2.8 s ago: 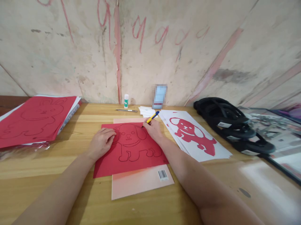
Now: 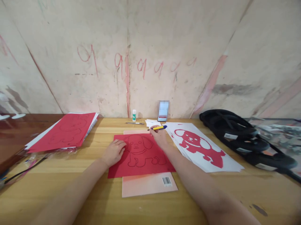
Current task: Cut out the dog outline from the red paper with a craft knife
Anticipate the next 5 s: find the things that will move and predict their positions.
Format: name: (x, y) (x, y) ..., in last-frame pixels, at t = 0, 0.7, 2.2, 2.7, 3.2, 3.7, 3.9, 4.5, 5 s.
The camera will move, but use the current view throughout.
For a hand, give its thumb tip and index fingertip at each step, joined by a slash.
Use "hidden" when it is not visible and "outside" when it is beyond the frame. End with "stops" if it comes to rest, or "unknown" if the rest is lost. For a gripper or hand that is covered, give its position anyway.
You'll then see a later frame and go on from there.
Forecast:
yellow and blue craft knife: (158, 128) (146, 128) (146, 129) (145, 129) stops
right hand: (151, 130)/(151, 130) (139, 130)/(140, 130) (140, 132)/(140, 134) (139, 133)/(140, 134) stops

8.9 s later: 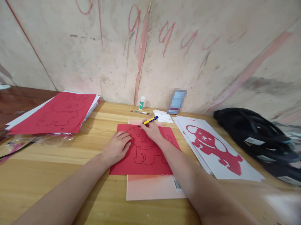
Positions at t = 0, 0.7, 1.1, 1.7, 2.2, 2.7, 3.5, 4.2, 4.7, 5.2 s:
yellow and blue craft knife: (149, 121) (149, 122) (148, 122) (148, 122) (147, 122) (148, 121) (156, 114) (161, 119) stops
red paper with dog outline: (146, 148) (146, 148) (146, 148) (146, 148) (146, 148) (146, 148) (146, 148) (149, 148) (155, 152) (155, 152)
left hand: (130, 142)/(133, 140) (130, 142)/(133, 140) (130, 142)/(133, 140) (130, 142)/(133, 141) (130, 142)/(133, 141) (130, 142)/(133, 141) (124, 136)/(123, 130) (122, 136)/(123, 127) (127, 140)/(129, 132) (126, 141)/(129, 134)
right hand: (141, 124)/(142, 126) (140, 125)/(141, 126) (140, 125)/(141, 126) (139, 125)/(140, 126) (139, 126)/(139, 126) (139, 125)/(140, 125) (146, 115)/(147, 113) (150, 118)/(151, 120) (149, 120)/(150, 122) (150, 121)/(150, 122)

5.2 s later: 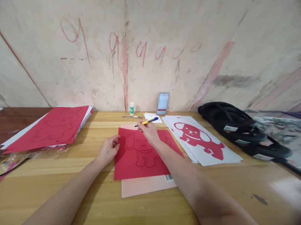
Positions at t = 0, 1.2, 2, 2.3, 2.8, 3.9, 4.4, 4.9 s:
left hand: (119, 145)/(122, 138) (121, 145)/(126, 144) (121, 144)/(124, 140) stops
right hand: (138, 123)/(139, 125) (141, 130)/(141, 131) (140, 131)/(140, 132) stops

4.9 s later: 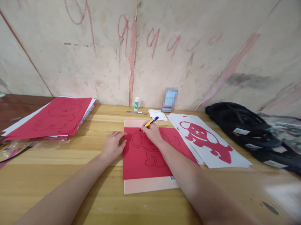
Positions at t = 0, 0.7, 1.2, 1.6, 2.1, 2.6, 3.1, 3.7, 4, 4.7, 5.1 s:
right hand: (143, 128)/(143, 129) (142, 128)/(142, 129) (141, 128)/(142, 129) (140, 128)/(141, 129) (140, 128)/(141, 129) (139, 129)/(140, 130) (139, 129)/(140, 130) stops

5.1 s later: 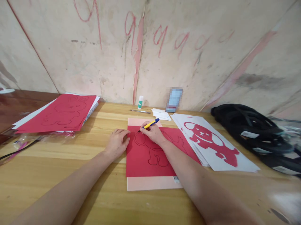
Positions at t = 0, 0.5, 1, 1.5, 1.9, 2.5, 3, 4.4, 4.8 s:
right hand: (141, 130)/(142, 130) (141, 130)/(141, 130) (140, 131)/(141, 130) (140, 131)/(141, 130) (144, 124)/(146, 125) (140, 127)/(142, 127) (141, 130)/(141, 130) stops

